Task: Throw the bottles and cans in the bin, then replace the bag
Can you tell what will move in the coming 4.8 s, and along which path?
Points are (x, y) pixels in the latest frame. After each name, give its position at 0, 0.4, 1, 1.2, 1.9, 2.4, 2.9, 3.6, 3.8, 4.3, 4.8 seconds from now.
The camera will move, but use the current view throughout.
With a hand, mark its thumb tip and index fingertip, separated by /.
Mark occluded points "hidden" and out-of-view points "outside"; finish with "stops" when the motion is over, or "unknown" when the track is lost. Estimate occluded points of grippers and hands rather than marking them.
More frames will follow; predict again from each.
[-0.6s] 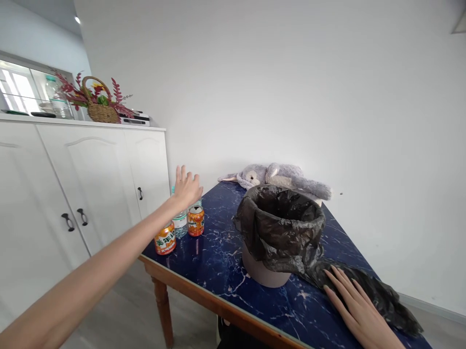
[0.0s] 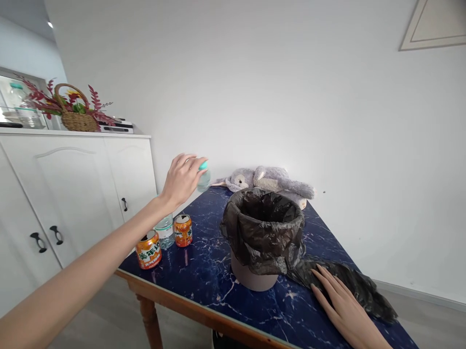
clear water bottle with teal cap: (203, 177) (255, 202) (275, 212) stops
clear water bottle with teal cap: (165, 228) (165, 228) (165, 228) (165, 222) (255, 194) (270, 219) hidden hidden hidden hidden hidden
orange soda can: (183, 231) (183, 231) (183, 231) (183, 231) (183, 231) (183, 231) (184, 232) (259, 215) (263, 212) stops
orange soda can: (149, 250) (149, 250) (149, 250) (149, 250) (149, 250) (149, 250) (149, 250) (149, 250) (149, 250) (149, 249) (208, 184)
left hand: (205, 171)/(208, 162) (256, 187)/(263, 175) (178, 196)/(171, 182) (165, 201)/(167, 196) (261, 176)/(275, 161) (211, 186)/(211, 179) (192, 225)/(192, 215) (265, 205)/(258, 169) (229, 199)/(227, 184) (157, 248)/(154, 230) (208, 195)/(193, 161)

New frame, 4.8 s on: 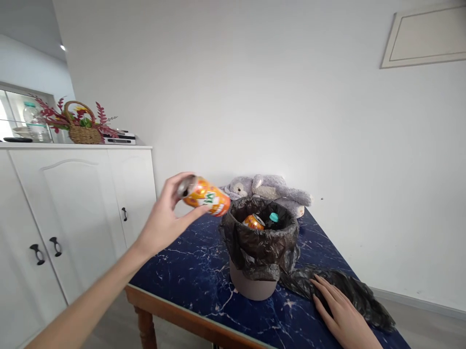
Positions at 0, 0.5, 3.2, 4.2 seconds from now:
orange soda can: (206, 196) (263, 223) hidden hidden
black plastic trash bag: (260, 239) (260, 239) (268, 227) (281, 204)
left hand: (207, 205)/(193, 175) (252, 196)/(252, 184) (241, 213)/(243, 206) (279, 182)/(272, 169)
right hand: (314, 299)/(309, 281) (313, 297)/(308, 280) (297, 228)/(294, 221) (316, 141)/(307, 159)

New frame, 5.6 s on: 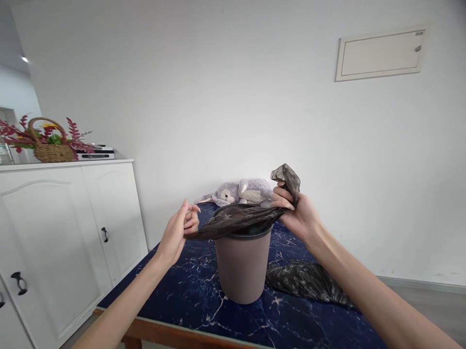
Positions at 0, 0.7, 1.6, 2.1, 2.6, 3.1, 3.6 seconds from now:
black plastic trash bag: (244, 218) (243, 213) (253, 219) (252, 219) (248, 216) (258, 233) (258, 232)
left hand: (191, 201)/(200, 215) (191, 205)/(188, 213) (220, 202)/(229, 200) (233, 204)/(230, 207) (210, 193)/(214, 200) (215, 229)/(215, 240) (226, 218)/(216, 226)
right hand: (279, 189)/(289, 186) (290, 188)/(303, 188) (283, 191)/(297, 194) (278, 191)/(294, 196) (291, 187)/(300, 187) (301, 203)/(307, 218) (299, 204)/(303, 219)

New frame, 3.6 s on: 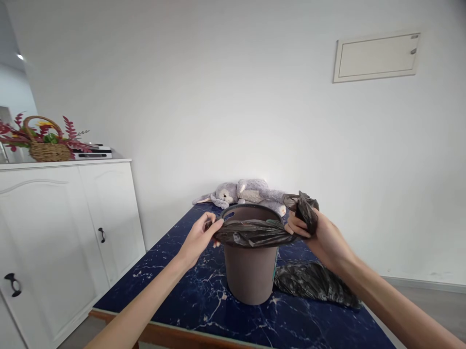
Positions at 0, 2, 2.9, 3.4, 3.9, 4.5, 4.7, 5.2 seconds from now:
black plastic trash bag: (256, 233) (246, 217) (244, 221) (247, 217) (253, 219) (252, 220) stops
left hand: (225, 219)/(215, 227) (240, 190)/(235, 200) (235, 194)/(242, 193) (252, 223)/(231, 176) (244, 218)/(237, 219) (238, 210)/(240, 212) (240, 209)/(243, 211) (244, 194)/(254, 201)
right hand: (297, 205)/(302, 220) (240, 194)/(249, 194) (234, 210)/(242, 213) (233, 190)/(228, 215) (235, 193)/(234, 205) (260, 209)/(249, 201) (263, 204)/(255, 198) (259, 194)/(252, 198)

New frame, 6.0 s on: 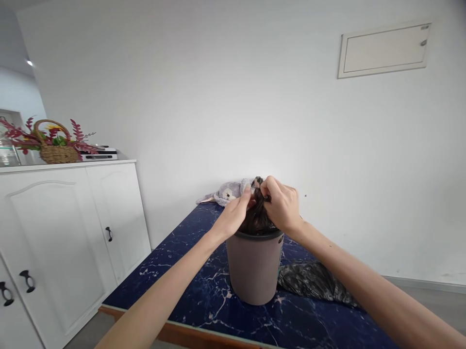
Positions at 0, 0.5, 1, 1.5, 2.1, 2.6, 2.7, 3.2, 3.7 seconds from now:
black plastic trash bag: (256, 215) (253, 221) (253, 223) (251, 223) (249, 219) (273, 175) (286, 172) (307, 222) (304, 236)
left hand: (252, 186)/(264, 208) (252, 189)/(250, 202) (242, 199)/(236, 209) (229, 199)/(230, 202) (195, 270)/(198, 273) (194, 274)/(196, 283) stops
right hand: (273, 201)/(264, 198) (258, 209)/(256, 210) (276, 235)/(274, 232) (266, 219)/(268, 210) (254, 203)/(253, 205) (301, 147)/(301, 147) (314, 149)/(315, 149) (327, 204)/(328, 203) (318, 223)/(322, 223)

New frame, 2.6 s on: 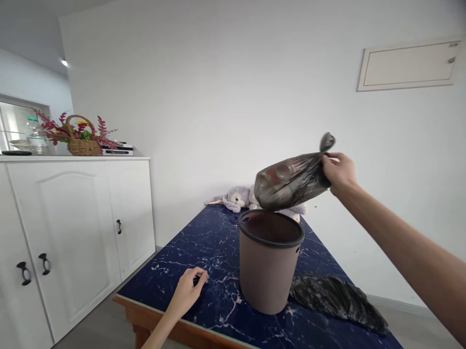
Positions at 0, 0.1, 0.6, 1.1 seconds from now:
black plastic trash bag: (291, 181) (305, 180) (322, 233) (317, 247)
right hand: (323, 156)/(323, 157) (337, 159)/(337, 159) (345, 216)/(346, 215) (332, 234)/(337, 235)

